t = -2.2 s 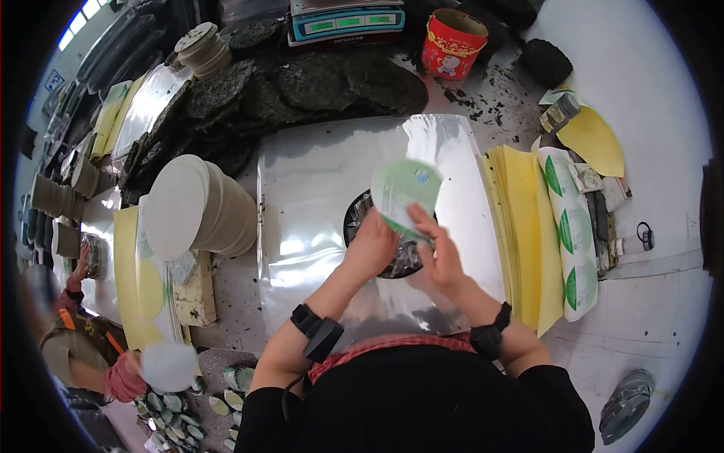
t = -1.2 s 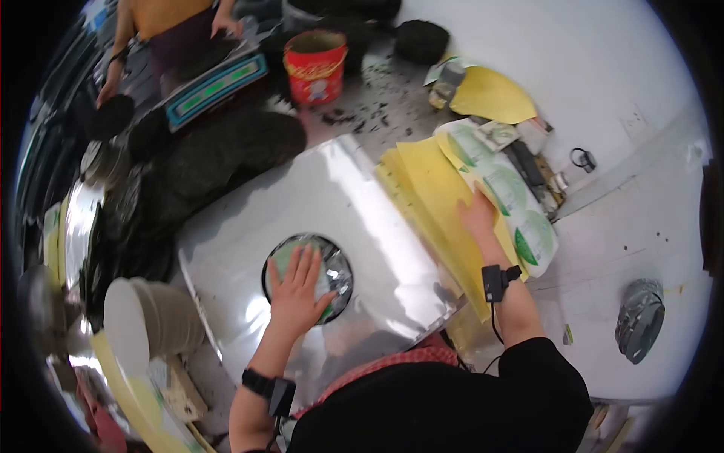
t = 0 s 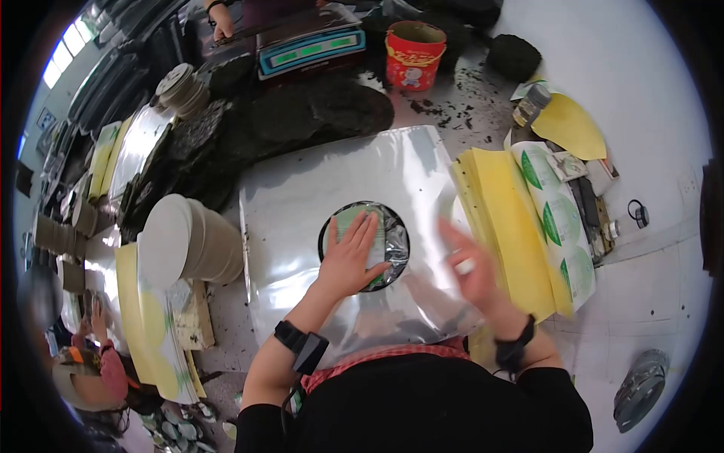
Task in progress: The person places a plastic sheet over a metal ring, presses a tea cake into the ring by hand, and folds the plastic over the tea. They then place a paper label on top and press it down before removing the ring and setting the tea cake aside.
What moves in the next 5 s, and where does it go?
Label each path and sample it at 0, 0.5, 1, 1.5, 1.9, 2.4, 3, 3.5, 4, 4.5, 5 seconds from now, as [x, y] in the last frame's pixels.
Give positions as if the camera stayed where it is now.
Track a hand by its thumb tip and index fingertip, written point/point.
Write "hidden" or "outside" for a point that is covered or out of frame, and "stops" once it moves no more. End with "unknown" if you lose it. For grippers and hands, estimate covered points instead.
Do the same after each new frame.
metal ring mold: [364, 246] [364, 246] [364, 246] [364, 246] [364, 243] [325, 310] [385, 303] stops
round green paper label: [462, 232] [385, 243] [381, 243] [379, 244] [380, 244] [383, 248] hidden hidden hidden hidden hidden
dark round tea cake: [364, 246] [364, 246] [364, 246] [364, 246] [364, 246] [364, 246] [323, 242] hidden hidden hidden hidden
left hand: [388, 264]/[373, 217] [373, 258]/[369, 220] [375, 257]/[368, 217] [385, 276]/[362, 213] [342, 224]/[332, 196] [290, 276]/[289, 273] [306, 268]/[290, 225] [283, 317]/[286, 305] [328, 207]/[317, 181] [287, 294]/[283, 299] [258, 296]/[255, 305]
right hand: [441, 253]/[448, 251] [384, 272]/[393, 267] [372, 277]/[376, 260] [388, 236]/[376, 216] [357, 266]/[353, 232] [408, 246]/[422, 218] [343, 265]/[331, 220] [435, 243]/[432, 223] [453, 243]/[467, 219] [461, 218]/[475, 211] [449, 230]/[458, 229]

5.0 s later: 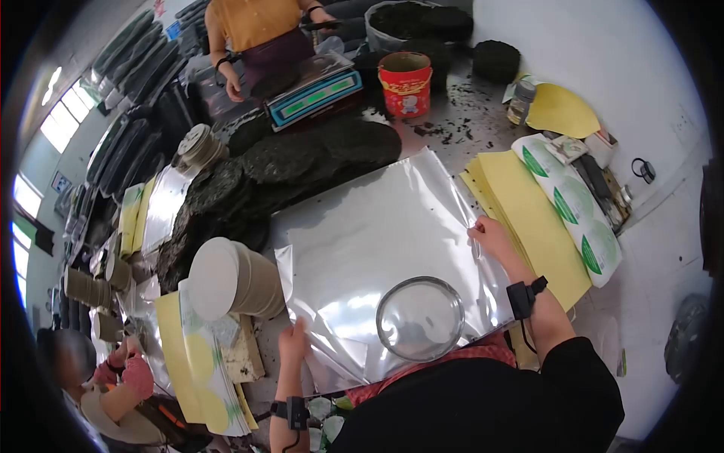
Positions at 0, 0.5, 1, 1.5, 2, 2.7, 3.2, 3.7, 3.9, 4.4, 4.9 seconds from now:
metal ring mold: [420, 318] [420, 318] [420, 318] [420, 318] [420, 318] [420, 318] [420, 318] [420, 318] [411, 300] [398, 246] [409, 241]
dark tea crumbs: hidden hidden hidden [421, 129] [446, 145] [549, 224] [556, 222] stops
left hand: [304, 324]/[301, 334] [306, 322]/[296, 323] [319, 324]/[319, 316] [343, 317]/[341, 310] [344, 319]/[341, 311] [338, 320]/[336, 317] [441, 369]/[392, 302] [372, 306]/[359, 264] [322, 355]/[325, 351] [349, 366]/[353, 358] [346, 383]/[348, 380]
right hand: [470, 233]/[478, 231] [476, 232]/[488, 230] [470, 192]/[472, 184] [440, 138]/[432, 125] [451, 145]/[451, 145] [545, 221]/[550, 228] [460, 408]/[391, 359] [379, 265]/[348, 283] [431, 290]/[422, 250] [429, 238]/[417, 211] [440, 234]/[425, 205]

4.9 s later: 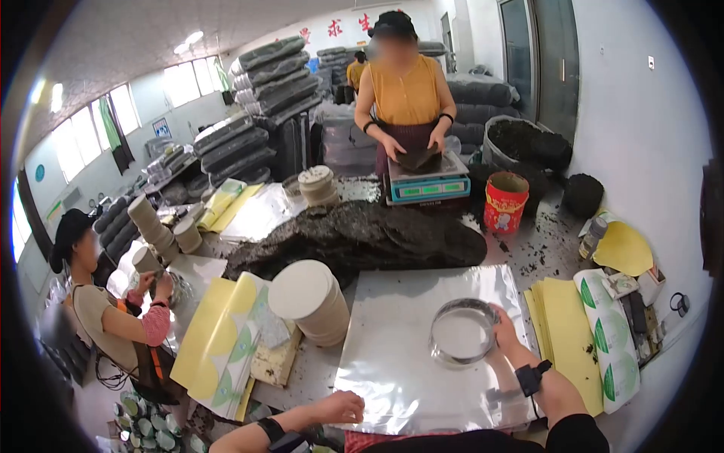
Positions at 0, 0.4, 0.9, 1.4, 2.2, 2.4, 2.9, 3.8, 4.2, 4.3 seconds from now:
metal ring mold: [465, 332] [407, 386] [447, 333] stops
dark round tea cake: hidden hidden [430, 232] [424, 228] [515, 276] [502, 266] [450, 314] [450, 324] stops
clear plastic sheet: [432, 351] [416, 374] [436, 355] [439, 345] stops
round cardboard disc: [301, 290] [301, 290] [301, 290] [304, 283] [444, 332] [447, 330] hidden hidden hidden hidden
left hand: [359, 421]/[361, 419] [388, 330]/[384, 336] [383, 379]/[392, 351] [322, 302]/[320, 277] [456, 351]/[465, 319] [465, 345]/[468, 320] [431, 313]/[429, 289] [428, 348]/[459, 312] [453, 339]/[470, 325] [433, 411]/[447, 409]
right hand: [492, 332]/[489, 306] [438, 380]/[435, 352] [452, 417]/[441, 394] [423, 254]/[426, 227] [539, 317]/[538, 296] [527, 307]/[523, 281] [461, 339]/[463, 320] [452, 355]/[449, 325] [448, 343]/[442, 313] [452, 345]/[442, 311]

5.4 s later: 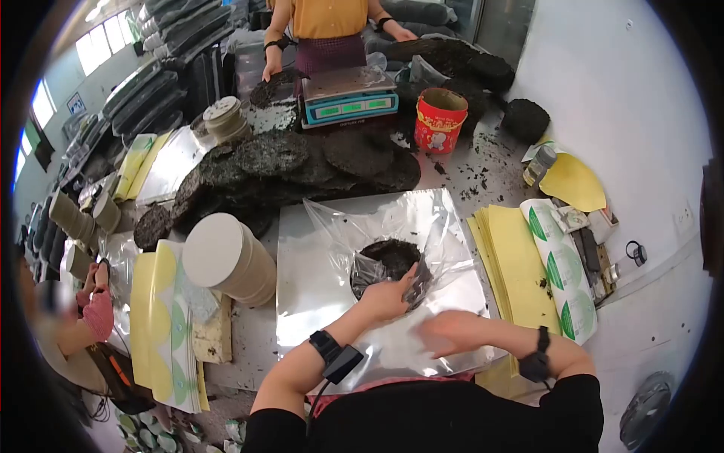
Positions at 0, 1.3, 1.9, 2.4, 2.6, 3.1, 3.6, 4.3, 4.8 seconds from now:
metal ring mold: [391, 275] [391, 275] [391, 275] [391, 275] [391, 275] [391, 275] [391, 275] [322, 269] [384, 296]
round green paper label: [577, 317] [577, 317] [577, 317] [577, 317] [580, 315] [399, 274] [389, 276] [349, 309] hidden
dark round tea cake: [390, 273] [393, 277] [390, 279] [390, 279] [390, 279] [390, 279] [390, 279] [348, 310] hidden
clear plastic sheet: [390, 260] [391, 278] [390, 279] [390, 279] [390, 279] [390, 279] [390, 279] [348, 310] hidden
left hand: [405, 304]/[413, 263] [394, 278]/[398, 248] [399, 286]/[405, 262] [410, 296]/[406, 264] [409, 294]/[408, 265] [404, 287]/[405, 260] [384, 294]/[397, 273] [287, 240]/[287, 235] [325, 300]/[323, 295]
right hand: [438, 357]/[422, 330] [396, 285]/[396, 268] [553, 329]/[563, 323] [567, 327]/[571, 326] [570, 325]/[573, 321] [406, 311]/[407, 269] [368, 299]/[362, 269] [373, 305]/[361, 298] [418, 283]/[416, 252]

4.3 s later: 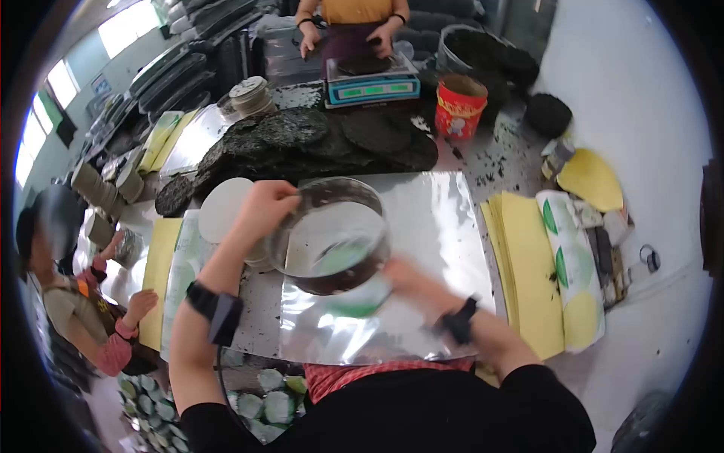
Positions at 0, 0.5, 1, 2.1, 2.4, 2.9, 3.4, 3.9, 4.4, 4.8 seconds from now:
metal ring mold: [329, 234] [390, 271] [418, 250] [388, 250] stops
dark round tea cake: hidden hidden hidden hidden [347, 122] [338, 114] [411, 151] [396, 221] [379, 226] [379, 224]
clear plastic sheet: hidden [379, 250] [379, 250] [393, 270] [387, 263] stops
round cardboard disc: hidden [228, 211] [228, 211] [228, 211] [228, 211] [229, 206] [379, 243] hidden hidden hidden
left hand: [297, 201]/[298, 197] [330, 266]/[329, 262] [313, 339]/[315, 330] [322, 322]/[319, 319] [289, 256]/[290, 225] [234, 224]/[237, 200] [402, 262]/[406, 225] [365, 221]/[367, 212] [365, 233]/[358, 209] [368, 235]/[359, 206]
right hand: [377, 277]/[366, 269] [425, 260]/[425, 230] [450, 255]/[446, 221] [406, 330]/[404, 311] [411, 337]/[398, 326] [354, 160]/[352, 145] [458, 232]/[457, 211] [440, 284]/[433, 275] [410, 232]/[418, 222] [398, 248]/[392, 232]

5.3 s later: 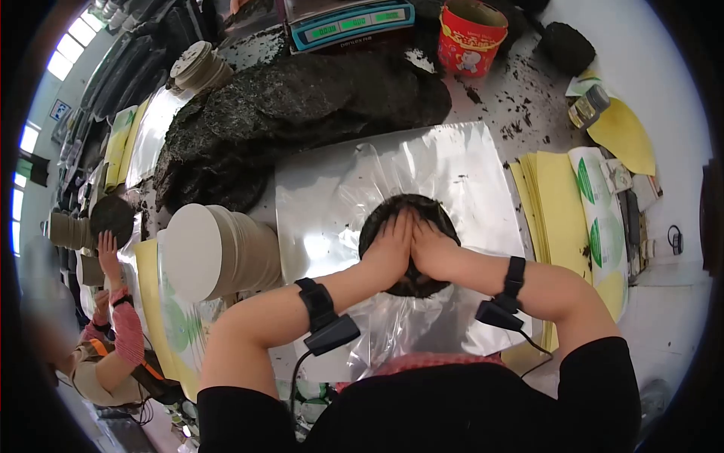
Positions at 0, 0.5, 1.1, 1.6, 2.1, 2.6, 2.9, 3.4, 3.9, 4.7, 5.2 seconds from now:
dark round tea cake: [408, 245] [414, 250] [419, 250] [416, 254] [404, 278] [404, 278] [404, 278] [404, 278] [403, 266] stops
clear plastic sheet: [405, 254] [405, 254] [405, 254] [404, 266] [425, 259] [437, 247] [405, 242] [404, 244] [402, 260] [404, 267] [404, 267]
left hand: [407, 263]/[406, 213] [392, 283]/[387, 279] [380, 190]/[376, 189] [287, 273]/[290, 271] [432, 271]/[418, 276] [415, 287]/[441, 248] [404, 296]/[409, 290] [377, 264]/[389, 244] [396, 269]/[404, 234] [406, 278]/[412, 241] [406, 277]/[413, 241]
right hand: [419, 276]/[409, 226] [422, 258]/[398, 219] [418, 278]/[384, 235] [418, 276]/[387, 233] [412, 229]/[399, 224] [455, 384]/[444, 365] [411, 288]/[404, 274] [419, 258]/[424, 217] [400, 273]/[400, 257] [589, 256]/[595, 253] [593, 253]/[597, 249]

